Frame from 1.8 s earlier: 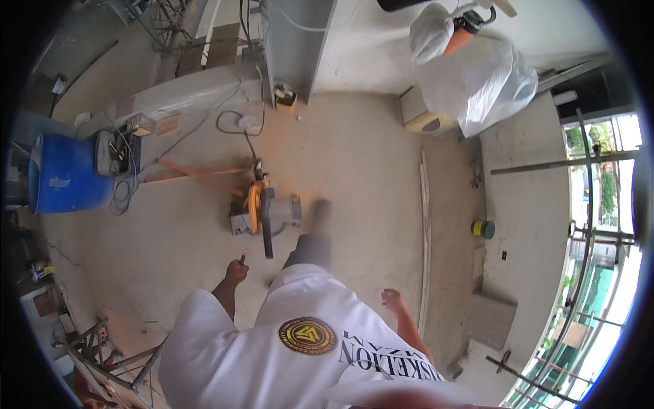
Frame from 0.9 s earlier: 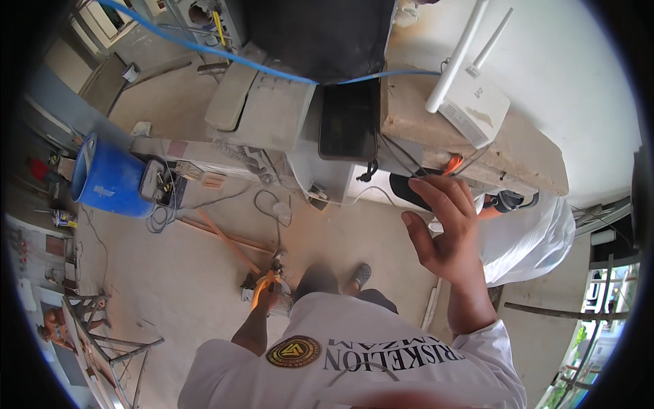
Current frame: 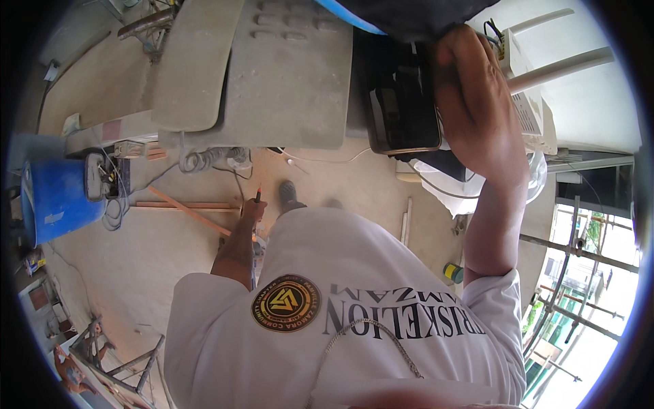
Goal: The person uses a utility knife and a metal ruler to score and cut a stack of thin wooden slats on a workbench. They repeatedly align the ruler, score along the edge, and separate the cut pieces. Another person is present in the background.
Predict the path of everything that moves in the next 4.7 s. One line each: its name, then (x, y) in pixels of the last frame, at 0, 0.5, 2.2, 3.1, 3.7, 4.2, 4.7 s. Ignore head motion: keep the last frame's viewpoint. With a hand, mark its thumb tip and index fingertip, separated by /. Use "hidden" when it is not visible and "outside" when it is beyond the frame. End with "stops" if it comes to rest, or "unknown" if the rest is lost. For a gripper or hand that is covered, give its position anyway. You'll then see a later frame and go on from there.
right hand: (455, 76)/(443, 46) (454, 75)/(452, 53) (456, 73)/(452, 42) (457, 62)/(448, 18) (461, 62)/(453, 16) (459, 57)/(445, 2) (456, 55)/outside

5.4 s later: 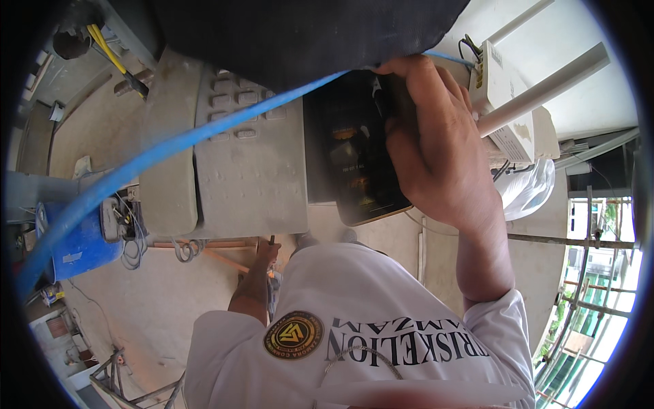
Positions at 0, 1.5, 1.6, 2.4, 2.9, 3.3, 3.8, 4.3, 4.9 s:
orange and black utility knife: (272, 240) (355, 364) (352, 371) hidden hidden outside outside outside outside
left hand: (280, 243)/(277, 246) (359, 358)/(364, 362) (355, 365)/(361, 368) outside outside outside outside outside outside
right hand: (412, 123)/(381, 62) (339, 306)/(329, 304) (336, 283)/(329, 279) (324, 319)/(323, 317) (175, 352)/(175, 348) (189, 406)/(189, 402) outside outside outside

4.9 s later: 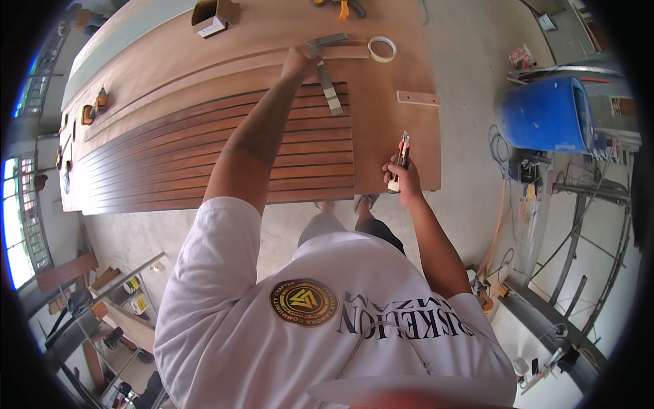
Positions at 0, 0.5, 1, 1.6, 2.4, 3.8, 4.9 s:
orange and black utility knife: (400, 162) (403, 160) (402, 155) (407, 147) (402, 149) (401, 152) (402, 188)
L-shaped metal ruler (try square): (325, 78) (273, 61) (157, 242) (247, 197) (278, 175) (269, 155) (381, 155)
left hand: (318, 55)/(297, 47) (257, 28)/(261, 18) (127, 220)/(133, 216) (254, 193)/(249, 185) (293, 180)/(290, 168) (291, 161)/(288, 152) (296, 170)/(298, 159)
right hand: (390, 165)/(393, 159) (392, 162)/(395, 157) (395, 158)/(396, 153) (401, 150)/(400, 144) (395, 154)/(394, 146) (393, 154)/(393, 150) (383, 201)/(391, 193)

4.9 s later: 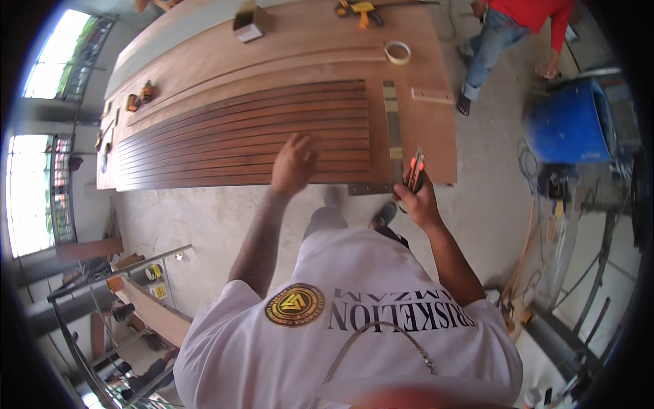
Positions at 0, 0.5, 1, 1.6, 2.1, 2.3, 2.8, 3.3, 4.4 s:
orange and black utility knife: (415, 174) (380, 192) (386, 188) (388, 192) (388, 193) (388, 193) (391, 192) (390, 190) (390, 195)
L-shaped metal ruler (try square): (393, 141) (366, 159) stops
left hand: (316, 151)/(319, 142) (338, 196)/(348, 177) (345, 199)/(353, 183) (343, 199)/(351, 186) (341, 196)/(363, 144) stops
right hand: (396, 186)/(404, 179) (361, 200)/(371, 193) (362, 190)/(373, 190) (365, 190)/(374, 195) (365, 189)/(372, 194) (366, 189)/(373, 194) stops

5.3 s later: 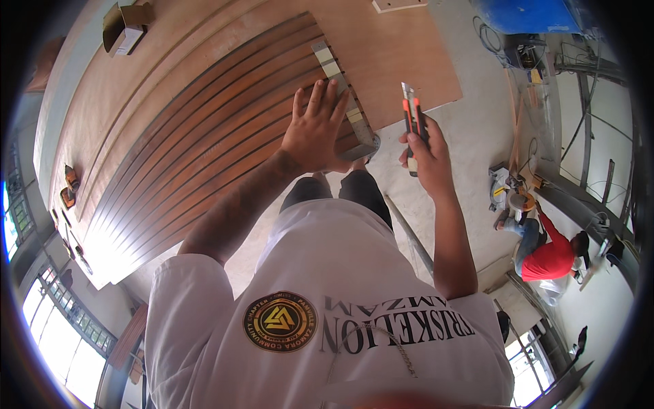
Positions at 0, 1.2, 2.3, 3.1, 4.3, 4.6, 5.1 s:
orange and black utility knife: (413, 125) (355, 60) (362, 54) (351, 71) (371, 110) (376, 124) (382, 138)
L-shaped metal ruler (try square): (345, 100) (353, 100) (363, 93) (355, 103) (355, 102) stops
left hand: (347, 161)/(345, 91) (352, 158)/(347, 89) (366, 156)/(360, 82) (353, 156)/(349, 91) (349, 148)/(345, 87) stops
right hand: (410, 134)/(406, 120) (355, 67)/(356, 51) (368, 60)/(364, 40) (360, 84)/(356, 61) (378, 126)/(375, 99) (384, 137)/(380, 110) (392, 157)/(387, 128)

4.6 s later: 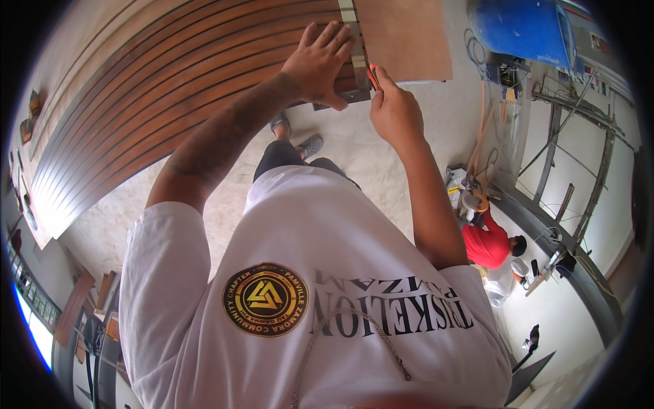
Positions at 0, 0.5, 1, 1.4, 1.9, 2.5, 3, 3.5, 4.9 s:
orange and black utility knife: (373, 78) (375, 93) (411, 38) (369, 13) (363, 13) (367, 32) (371, 57) (378, 89) (361, 9)
right hand: (379, 91)/(379, 67) (381, 112)/(381, 85) (412, 57)/(417, 39) (373, 23)/(376, 24) (369, 20)/(372, 17) (371, 44)/(375, 34) (377, 72)/(380, 59) (381, 103)/(384, 91) (370, 18)/(367, 2)

